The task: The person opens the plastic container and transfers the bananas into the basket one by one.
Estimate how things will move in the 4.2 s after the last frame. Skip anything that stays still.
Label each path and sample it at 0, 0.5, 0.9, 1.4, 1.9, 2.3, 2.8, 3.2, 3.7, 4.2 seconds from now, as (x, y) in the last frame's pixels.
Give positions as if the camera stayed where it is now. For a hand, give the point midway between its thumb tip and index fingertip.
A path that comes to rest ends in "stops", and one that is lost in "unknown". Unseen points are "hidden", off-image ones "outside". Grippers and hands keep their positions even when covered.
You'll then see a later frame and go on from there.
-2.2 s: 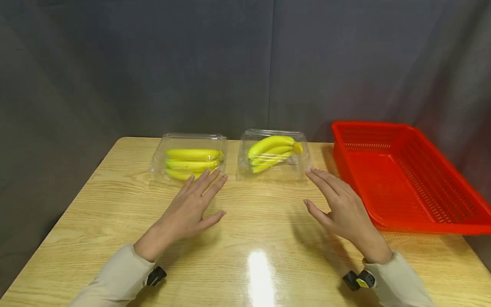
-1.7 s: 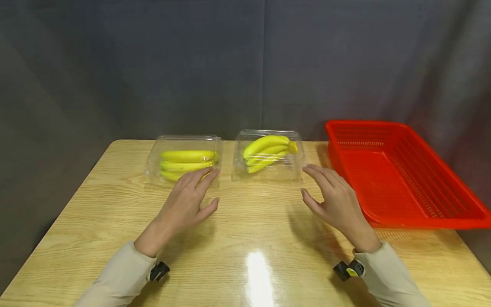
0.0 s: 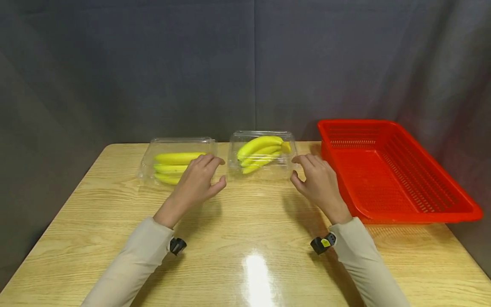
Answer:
right hand: (293, 165) (293, 167) (293, 168) (292, 168) (293, 166) (293, 167) (293, 170) (294, 172) (291, 171) (291, 176)

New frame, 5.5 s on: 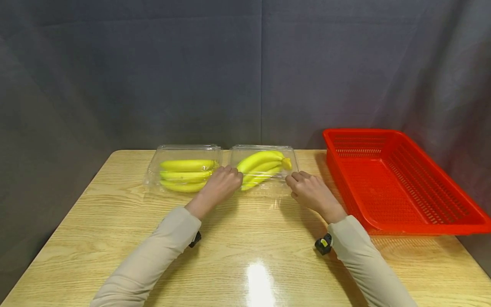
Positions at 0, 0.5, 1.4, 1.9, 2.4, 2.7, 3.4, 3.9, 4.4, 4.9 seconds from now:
left hand: (235, 176) (236, 176) (235, 174) (236, 174) (236, 174) (236, 174) (235, 170) (236, 172) (237, 169) (237, 166)
right hand: (292, 183) (292, 182) (294, 178) (295, 178) (295, 176) (296, 175) (295, 172) (296, 168) (298, 168) (299, 164)

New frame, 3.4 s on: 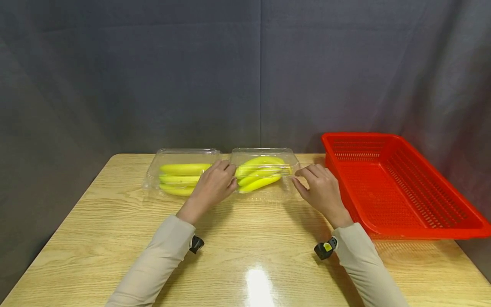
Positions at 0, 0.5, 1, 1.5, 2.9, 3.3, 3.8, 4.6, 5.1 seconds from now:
left hand: (235, 174) (235, 175) (236, 173) (237, 169) (234, 160) (234, 158) (234, 154) (232, 150) (230, 150)
right hand: (294, 176) (295, 172) (297, 171) (298, 167) (298, 158) (298, 156) (298, 153) (298, 148) (300, 148)

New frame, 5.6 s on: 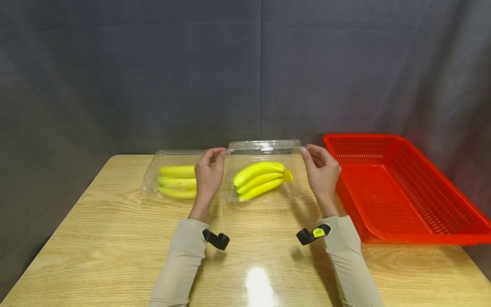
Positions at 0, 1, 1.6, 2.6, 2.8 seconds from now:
right hand: (303, 148) (302, 151) (303, 150) (299, 156) (297, 158)

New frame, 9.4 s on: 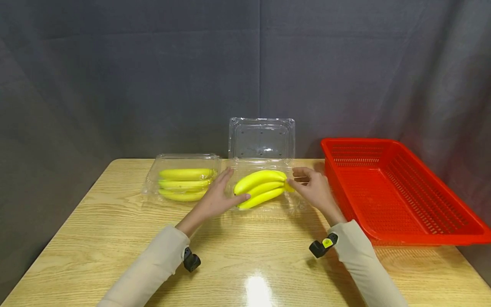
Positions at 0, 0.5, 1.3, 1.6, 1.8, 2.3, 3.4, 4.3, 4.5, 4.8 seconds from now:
bunch of three yellow bananas: (262, 188) (262, 188) (261, 188) (260, 188) (260, 188) (263, 187) (268, 177) (275, 179) (278, 179) (283, 180)
left hand: (243, 179) (243, 188) (240, 190) (241, 191) (241, 191) (240, 191) (244, 190) stops
right hand: (289, 174) (285, 178) (285, 183) (285, 184) (285, 184) (288, 184) (296, 177) (307, 180) (310, 180) (316, 182)

